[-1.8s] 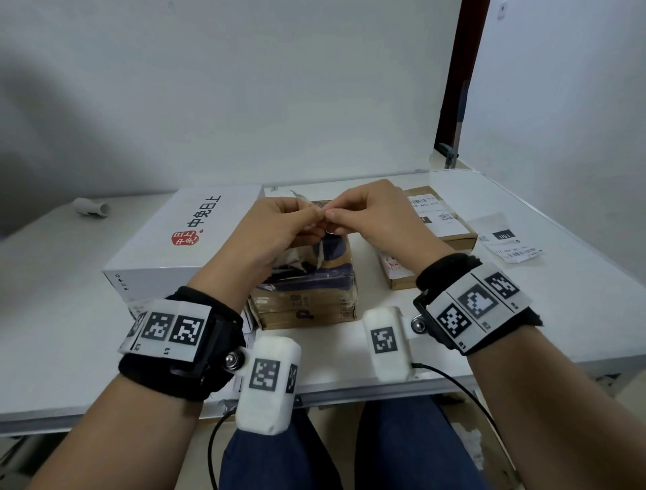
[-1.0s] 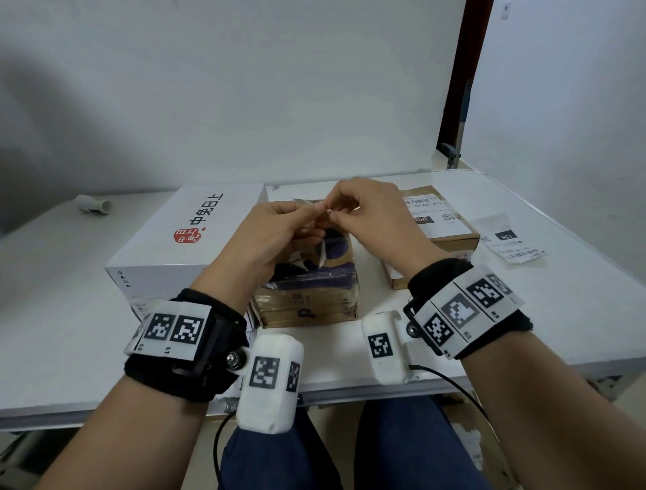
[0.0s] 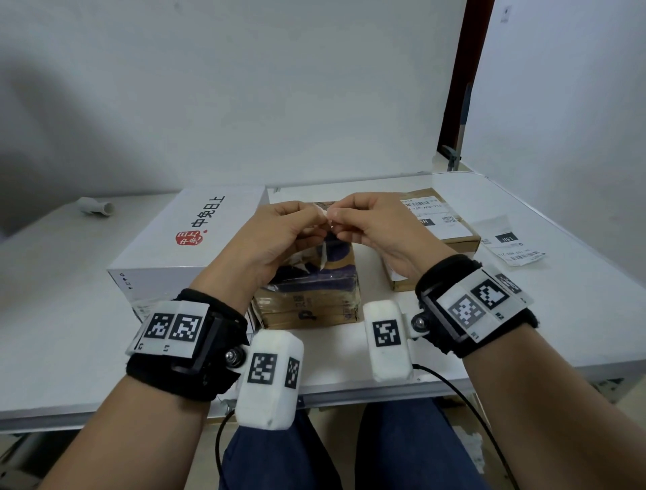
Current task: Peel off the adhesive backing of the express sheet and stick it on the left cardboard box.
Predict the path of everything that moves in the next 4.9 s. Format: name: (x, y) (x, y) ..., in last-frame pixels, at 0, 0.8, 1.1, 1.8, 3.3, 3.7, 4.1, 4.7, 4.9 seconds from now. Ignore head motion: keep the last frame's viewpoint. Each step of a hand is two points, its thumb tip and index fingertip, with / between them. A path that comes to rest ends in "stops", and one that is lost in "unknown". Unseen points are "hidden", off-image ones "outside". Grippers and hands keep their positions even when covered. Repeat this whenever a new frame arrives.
white express label: (327, 215) (335, 204) (354, 233) (345, 234) (412, 189) (392, 165) (332, 170) (323, 195) (327, 203)
white backing paper: hidden (330, 200) (344, 207) (320, 212) (259, 160) hidden hidden hidden hidden
left hand: (327, 216)/(329, 217) (329, 203)/(323, 201) (334, 197)/(337, 205) (321, 178)/(315, 192) (247, 160)/(245, 152) (298, 150)/(303, 151) (335, 157)/(344, 166) (305, 214)/(309, 207) (303, 223)/(309, 217)
right hand: (327, 215)/(326, 217) (341, 197)/(333, 199) (336, 192)/(339, 201) (342, 193)/(336, 199) (435, 160)/(427, 181) (410, 130)/(404, 152) (326, 163)/(340, 171) (347, 190)/(335, 170) (349, 189)/(328, 195)

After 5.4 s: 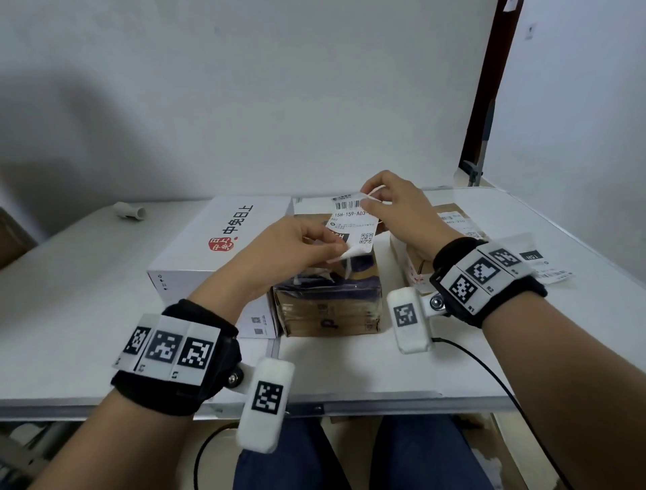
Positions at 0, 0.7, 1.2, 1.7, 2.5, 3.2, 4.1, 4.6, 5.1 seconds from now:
white express label: (352, 222) (347, 229) (342, 238) (343, 228) (344, 245) (346, 248) (348, 248) (347, 269) (353, 263)
cardboard box with purple print: (329, 280) (329, 280) (329, 280) (329, 280) (329, 280) (329, 280) (329, 280) (336, 291) (339, 291)
left hand: (343, 249)/(345, 248) (341, 258)/(345, 252) (331, 268)/(339, 261) (331, 252)/(337, 242) (329, 270)/(342, 265) (341, 275)/(344, 276) (355, 264)/(359, 244) (351, 281)/(319, 226) (353, 282)/(313, 240)
right hand: (361, 200)/(363, 195) (359, 207)/(352, 207) (348, 219)/(340, 215) (350, 217)/(341, 213) (348, 232)/(341, 223) (350, 234)/(343, 224) (372, 212)/(346, 211) (327, 249)/(315, 234) (346, 235)/(347, 215)

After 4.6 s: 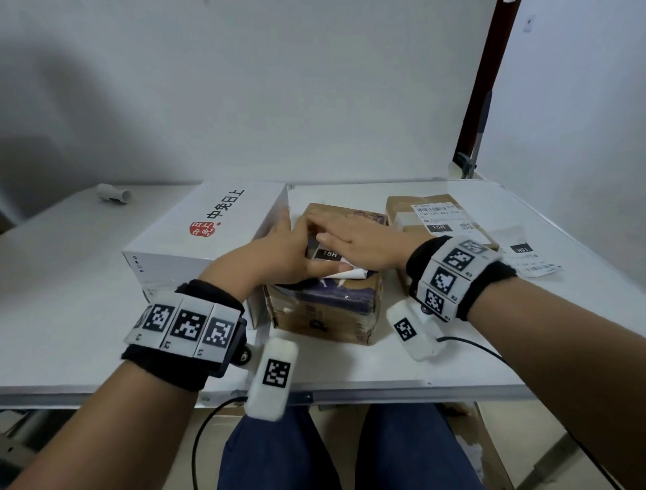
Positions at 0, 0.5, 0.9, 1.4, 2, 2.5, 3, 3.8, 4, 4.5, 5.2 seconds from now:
white express label: (338, 258) (345, 252) (345, 251) (347, 251) (346, 266) (349, 263) (351, 259) (349, 239) (349, 242) (344, 246) (360, 240)
cardboard box with purple print: (327, 280) (329, 280) (328, 278) (330, 276) (328, 289) (331, 289) (332, 286) (336, 269) (339, 269) (341, 268) (350, 262)
left hand: (343, 270)/(311, 213) (345, 271)/(305, 228) (346, 270)/(309, 230) (347, 267)/(313, 226) (343, 276)/(316, 220) (347, 279)/(318, 225) (345, 275)/(316, 224) (351, 254)/(317, 210) (350, 282)/(332, 220) (347, 288)/(327, 221) (354, 280)/(340, 222)
right hand: (318, 237)/(307, 222) (338, 223)/(340, 203) (351, 218)/(355, 199) (373, 220)/(380, 201) (320, 240)/(324, 213) (329, 228)/(334, 204) (343, 223)/(350, 201) (344, 219)/(342, 204) (342, 225)/(340, 205) (343, 237)/(342, 213) (375, 253)/(376, 221)

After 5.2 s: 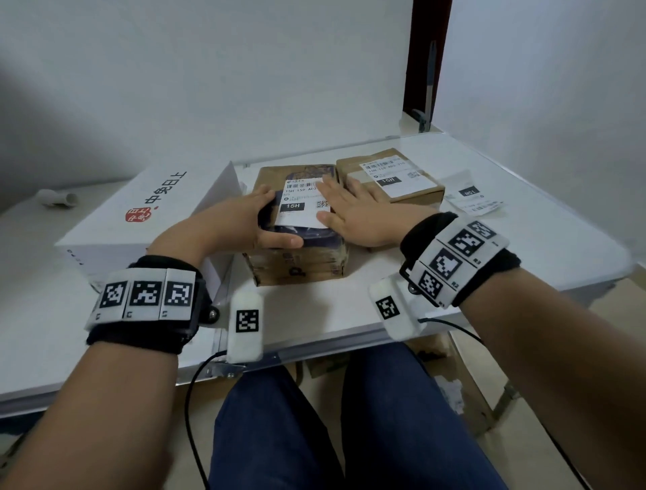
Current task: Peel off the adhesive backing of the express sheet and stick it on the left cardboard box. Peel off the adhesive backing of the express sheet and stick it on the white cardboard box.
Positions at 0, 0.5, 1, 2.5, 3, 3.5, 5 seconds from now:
white express label: (304, 203) (302, 184) (300, 196) (312, 172) (308, 149) (318, 139) (285, 141)
cardboard box with purple print: (297, 226) (296, 214) (297, 220) (307, 197) (302, 169) (313, 159) (280, 156)
white express label with backing: (471, 195) (471, 195) (471, 195) (471, 195) (471, 195) (466, 190) (177, 151)
left hand: (300, 242)/(283, 188) (317, 218)/(285, 185) (303, 240)/(280, 182) (311, 215)/(291, 168) (297, 183)/(307, 157) (314, 176)/(329, 144) (149, 164)/(154, 168)
right hand: (319, 214)/(318, 182) (327, 155)/(329, 126) (295, 183)/(299, 160) (327, 189)/(335, 163) (373, 156)/(377, 139) (473, 194)/(475, 177) (207, 120)/(183, 121)

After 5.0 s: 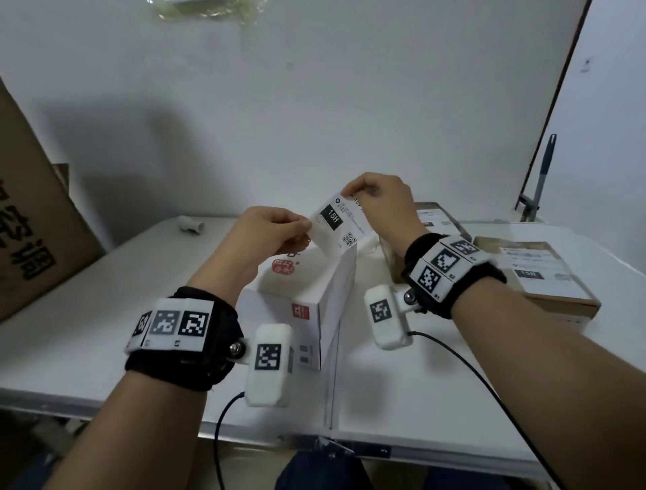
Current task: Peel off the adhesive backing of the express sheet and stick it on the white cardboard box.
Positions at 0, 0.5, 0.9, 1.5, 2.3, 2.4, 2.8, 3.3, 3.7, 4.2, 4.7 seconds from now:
white express label with backing: (341, 221) (327, 222) (305, 234) (300, 236) (304, 237) (304, 236) (312, 239) (309, 239) (310, 240) (308, 240) (314, 238)
left hand: (309, 226)/(310, 230) (302, 235)/(302, 246) (304, 242)/(309, 237) (305, 240)/(310, 242) (311, 237)/(316, 239) (311, 236)/(316, 240) (318, 240)/(320, 243) (314, 238)/(317, 241) (314, 241)/(317, 243) (316, 240)/(319, 243) (320, 238)/(321, 244)
right hand: (363, 195)/(343, 193) (313, 219)/(307, 222) (315, 230)/(303, 225) (316, 232)/(301, 231) (314, 235)/(313, 234) (317, 234)/(315, 234) (324, 232)/(319, 233) (322, 230)/(317, 231) (321, 234)/(316, 233) (319, 233)/(315, 234) (329, 231)/(323, 237)

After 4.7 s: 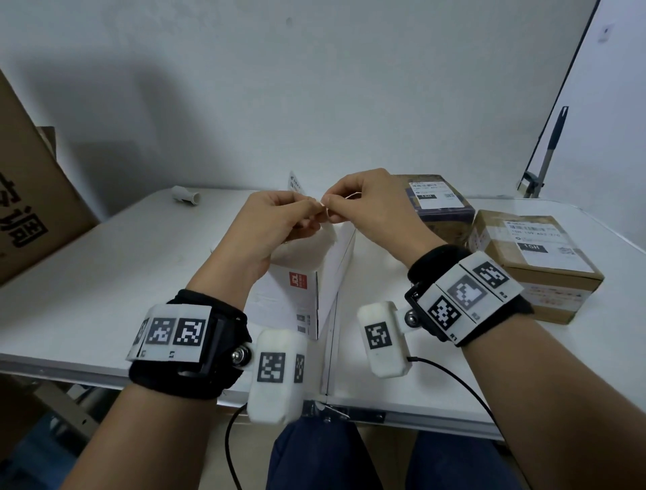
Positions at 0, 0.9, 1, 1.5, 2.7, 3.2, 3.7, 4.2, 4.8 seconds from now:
white express label with backing: (313, 205) (319, 201) (317, 201) (318, 200) (314, 203) (313, 204) (321, 210) (335, 193) (344, 195)
right hand: (329, 198)/(322, 205) (328, 202)/(325, 206) (326, 206)/(323, 210) (329, 206)/(326, 212) (325, 206)/(322, 209) (329, 207)/(322, 213) (330, 209)/(326, 216) (341, 195)/(337, 202) (354, 196)/(353, 170)

